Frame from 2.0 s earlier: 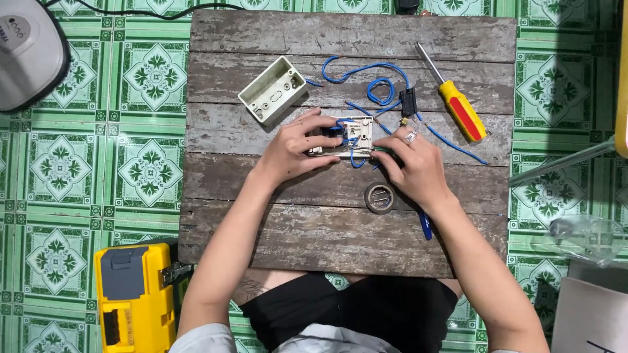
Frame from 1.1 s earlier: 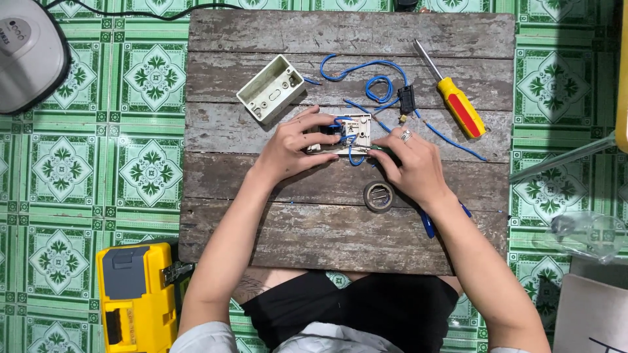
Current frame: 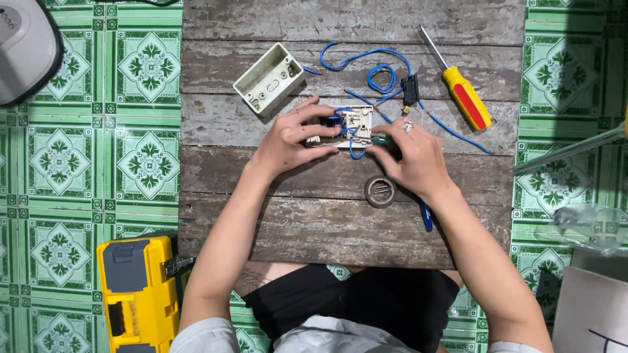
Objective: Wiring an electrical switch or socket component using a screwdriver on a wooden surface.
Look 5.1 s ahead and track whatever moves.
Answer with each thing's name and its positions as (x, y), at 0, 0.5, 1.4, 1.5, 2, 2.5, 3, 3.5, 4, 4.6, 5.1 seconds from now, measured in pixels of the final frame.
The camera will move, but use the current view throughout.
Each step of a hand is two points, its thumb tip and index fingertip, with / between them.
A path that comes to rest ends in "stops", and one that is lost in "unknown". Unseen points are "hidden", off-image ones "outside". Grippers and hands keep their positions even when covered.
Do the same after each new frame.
left hand: (339, 146)/(335, 133) (338, 146)/(335, 135) (338, 148)/(334, 136) (338, 148)/(336, 135) (338, 147)/(335, 135) (336, 148)/(334, 135) (336, 148)/(334, 134) (335, 149)/(333, 135) (335, 149)/(333, 135) (335, 149)/(333, 133) (330, 123)/(331, 119)

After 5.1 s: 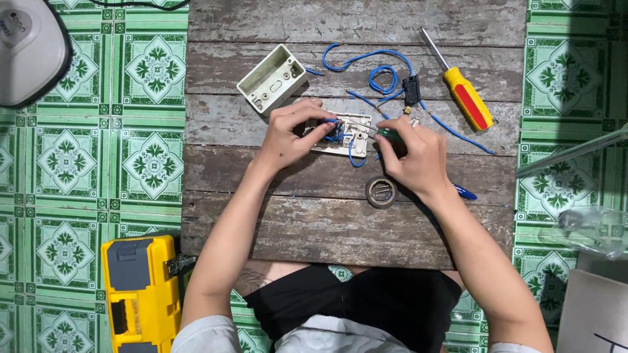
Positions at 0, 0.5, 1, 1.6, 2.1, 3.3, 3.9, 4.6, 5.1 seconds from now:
white switch plate with blue wires: (339, 133) (337, 140) (335, 142) (335, 141) (334, 138) (335, 139) (334, 138) (333, 151) (339, 148)
small green-handled screwdriver: (384, 132) (376, 138) (376, 142) (379, 139) (376, 151) (387, 142) (385, 141) (388, 146) (390, 150)
left hand: (331, 123)/(333, 119) (332, 126)/(330, 124) (334, 128)/(329, 127) (333, 129)/(334, 122) (332, 132)/(328, 126) (333, 138)/(335, 131) (334, 139)/(337, 133) (334, 148)/(335, 144) (335, 144)/(335, 137)
right hand: (378, 135)/(377, 124) (372, 140)/(370, 132) (370, 143)/(370, 136) (374, 141)/(372, 131) (350, 166)/(364, 127) (372, 140)/(366, 137) (374, 138)/(365, 137) (377, 152)/(368, 154) (375, 144)/(377, 124)

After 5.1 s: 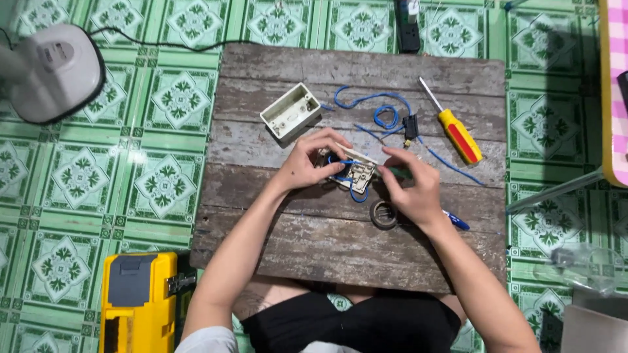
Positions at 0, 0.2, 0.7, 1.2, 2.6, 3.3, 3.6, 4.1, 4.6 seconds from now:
right hand: (380, 166)/(383, 148) (381, 161)/(384, 143) (388, 164)/(399, 128) (384, 164)/(395, 127) (381, 163)/(391, 132) (380, 166)/(389, 140) (380, 167)/(389, 139) (380, 169)/(390, 139) (382, 166)/(389, 134)

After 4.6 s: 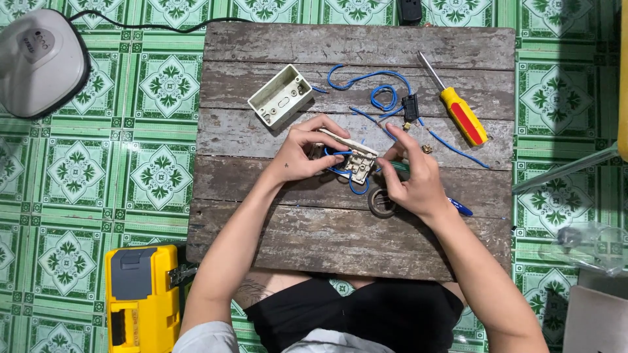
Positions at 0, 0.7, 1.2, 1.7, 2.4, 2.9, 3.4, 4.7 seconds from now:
right hand: (382, 157)/(389, 123) (378, 158)/(379, 156) (380, 158)/(379, 157) (379, 157)/(377, 155) (381, 153)/(380, 135) (376, 157)/(382, 128) (378, 155)/(388, 124) (385, 149)/(392, 123)

